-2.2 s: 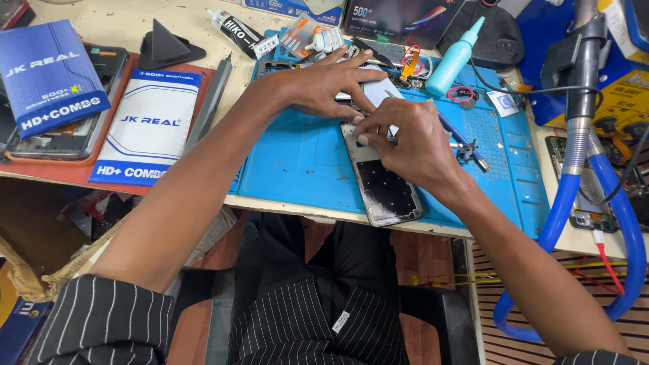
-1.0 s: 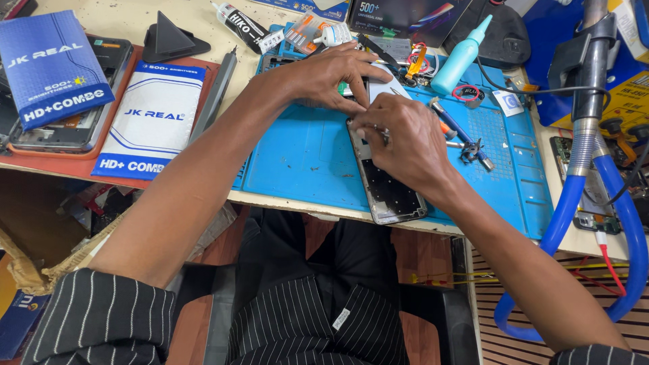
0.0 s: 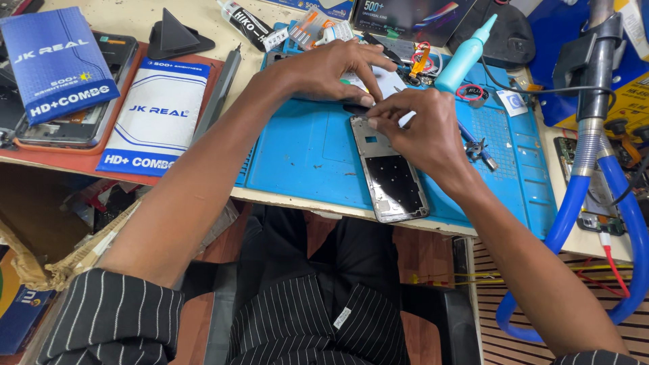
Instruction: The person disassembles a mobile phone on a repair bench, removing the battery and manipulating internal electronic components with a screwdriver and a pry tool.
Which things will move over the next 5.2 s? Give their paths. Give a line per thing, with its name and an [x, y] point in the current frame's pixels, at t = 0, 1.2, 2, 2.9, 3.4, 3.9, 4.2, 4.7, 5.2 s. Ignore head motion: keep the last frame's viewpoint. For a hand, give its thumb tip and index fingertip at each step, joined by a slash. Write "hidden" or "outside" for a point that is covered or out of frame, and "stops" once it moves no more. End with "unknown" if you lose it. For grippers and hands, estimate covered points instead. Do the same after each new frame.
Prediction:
silver and black phone frame: [387, 166] [385, 168] [385, 166] [384, 147] [381, 130] stops
thin silver metal pry tool: [409, 118] [415, 149] [419, 168] [416, 138] [408, 129] [413, 137] [412, 139] [413, 146] [422, 157]
left hand: [364, 110]/[375, 102] [358, 120]/[364, 108] [356, 141]/[358, 112] [365, 100]/[362, 86] [367, 113]/[375, 79] [365, 116]/[381, 81] [367, 119]/[388, 75] [369, 124]/[394, 86] [373, 124]/[394, 85]
right hand: [373, 121]/[371, 110] [369, 144]/[359, 138] [376, 165]/[366, 155] [376, 136]/[375, 126] [375, 130]/[369, 118] [375, 131]/[367, 120] [373, 131]/[366, 120] [375, 140]/[366, 134] [384, 156]/[373, 148]

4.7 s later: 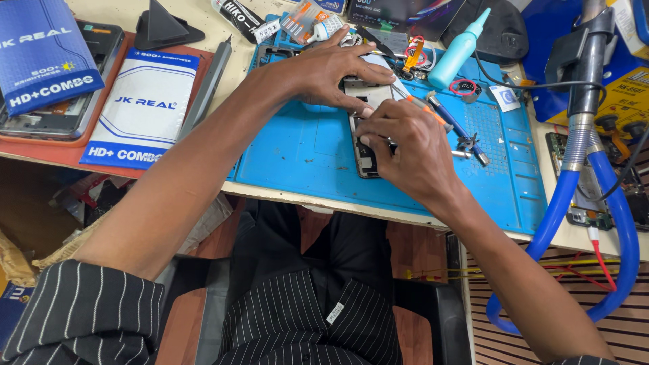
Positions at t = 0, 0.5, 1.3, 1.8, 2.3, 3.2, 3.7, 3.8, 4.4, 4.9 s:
thin silver metal pry tool: [408, 144] [416, 156] [404, 141] [407, 155] [407, 156] [418, 173] [412, 168] [412, 167] [413, 170] [420, 172]
right hand: [369, 138]/[360, 132] [378, 154]/[367, 147] [365, 135]/[359, 126] [370, 146]/[363, 134] [369, 147]/[360, 137] [374, 169]/[364, 163] [376, 162]/[364, 155] [375, 159]/[364, 151] [374, 162]/[363, 155] [380, 174]/[363, 173]

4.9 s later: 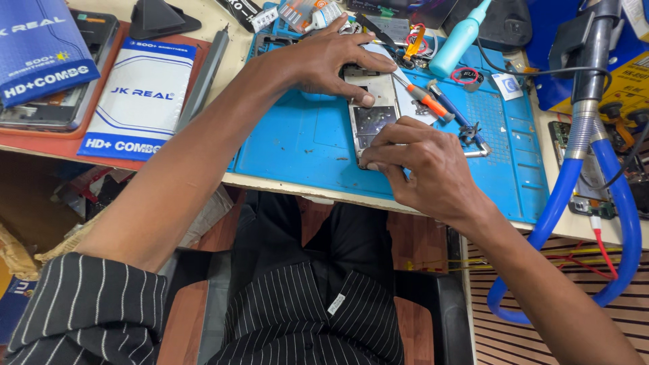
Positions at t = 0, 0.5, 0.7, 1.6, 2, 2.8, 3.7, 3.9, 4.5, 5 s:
silver and black phone frame: [375, 115] [377, 115] [376, 114] [378, 114] [381, 112] [403, 122] [376, 127] [378, 129] [379, 127] [379, 125]
thin silver metal pry tool: [423, 160] [419, 143] [419, 144] [408, 120] [414, 109] [473, 82] [387, 113] [378, 132] stops
left hand: [366, 111]/[390, 70] [369, 110]/[391, 71] [369, 111]/[392, 72] [369, 110]/[393, 69] [381, 99]/[400, 63] [404, 145]/[394, 41] [348, 105]/[363, 97] [347, 106]/[363, 100] [340, 106]/[358, 101] [338, 111]/[362, 100]
right hand: [381, 163]/[365, 162] [381, 158]/[366, 155] [381, 160]/[365, 156] [397, 153]/[369, 156] [394, 139]/[383, 136] [446, 81]/[445, 68] [360, 120]/[351, 108] [342, 125]/[334, 112] [336, 124]/[330, 112] [337, 123]/[329, 118]

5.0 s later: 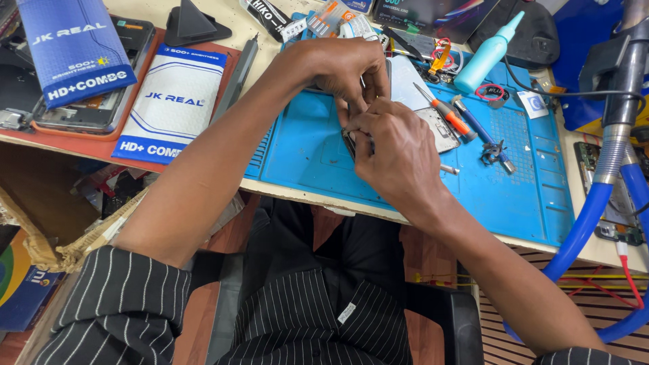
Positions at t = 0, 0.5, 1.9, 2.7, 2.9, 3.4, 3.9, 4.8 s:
silver and black phone frame: [401, 138] [404, 139] [414, 150] [415, 150] [415, 147] [417, 147] [417, 153] [420, 155]
thin silver metal pry tool: [398, 149] [395, 137] [409, 144] [411, 145] [413, 139] [414, 138] [416, 141] [421, 144]
left hand: [360, 123]/[383, 113] [359, 122]/[379, 121] [354, 118]/[370, 109] [369, 125]/[374, 122] [367, 123]/[377, 123] [367, 124]/[381, 123] [375, 121]/[388, 119] [370, 118]/[377, 117]
right hand: [360, 135]/[353, 129] [365, 140]/[353, 130] [377, 133]/[373, 124] [373, 136]/[365, 129] [374, 137]/[365, 130] [378, 143]/[369, 134] [379, 137]/[374, 127] [383, 135]/[374, 128]

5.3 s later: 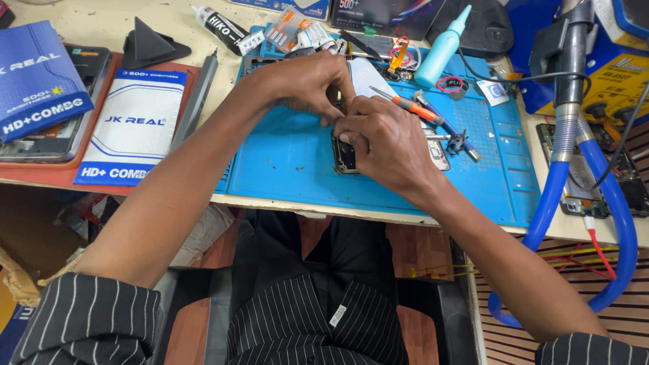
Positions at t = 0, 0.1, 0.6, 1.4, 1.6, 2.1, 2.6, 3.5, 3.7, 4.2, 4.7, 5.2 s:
thin silver metal pry tool: [391, 134] [391, 132] [387, 139] [390, 135] [391, 137] [393, 139] [394, 138] [390, 141] [390, 144] [391, 141] [394, 141] [415, 119]
left hand: [336, 126]/[348, 122] [336, 125]/[347, 121] [340, 126]/[351, 119] [335, 162]/[371, 118] [335, 161]/[364, 129] [335, 160]/[348, 137] [329, 141]/[358, 127] [337, 132]/[357, 124] [338, 134]/[358, 125] [338, 134]/[356, 124] [338, 134]/[357, 124] [354, 136]/[358, 119]
right hand: [350, 137]/[339, 132] [351, 137]/[339, 133] [354, 138]/[346, 130] [354, 133]/[351, 124] [355, 134]/[350, 126] [355, 138]/[348, 132] [357, 135]/[350, 128] [350, 135]/[345, 127] [351, 136]/[345, 127] [357, 143]/[346, 136] [359, 144]/[349, 137] [383, 113]/[381, 103]

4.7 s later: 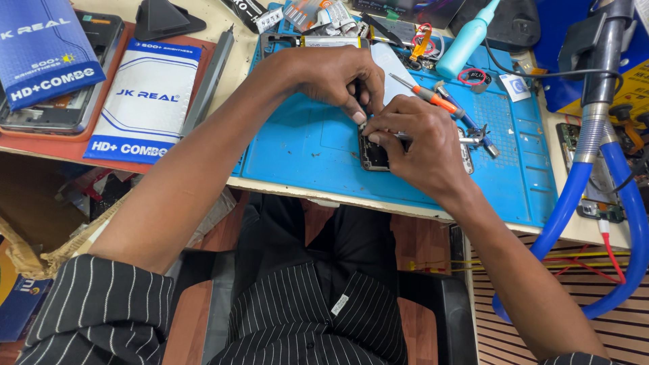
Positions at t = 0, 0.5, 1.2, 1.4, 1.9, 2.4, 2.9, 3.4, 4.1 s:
silver and black phone frame: [415, 148] [415, 148] [419, 146] [418, 147] [408, 135] [396, 126] stops
thin silver metal pry tool: [415, 136] [437, 115] [447, 108] [448, 109] [442, 112] [404, 136] stops
left hand: [355, 125]/[375, 116] [373, 129]/[377, 111] [385, 106]/[397, 79] [370, 126]/[382, 100] [357, 161]/[382, 104] [350, 114]/[365, 96] stops
right hand: [378, 137]/[369, 129] [404, 106]/[403, 96] [420, 93]/[418, 88] [419, 93]/[417, 90] [405, 95]/[403, 87] [371, 137]/[360, 126] [365, 133]/[357, 122] [366, 141]/[356, 131] [365, 139]/[357, 129]

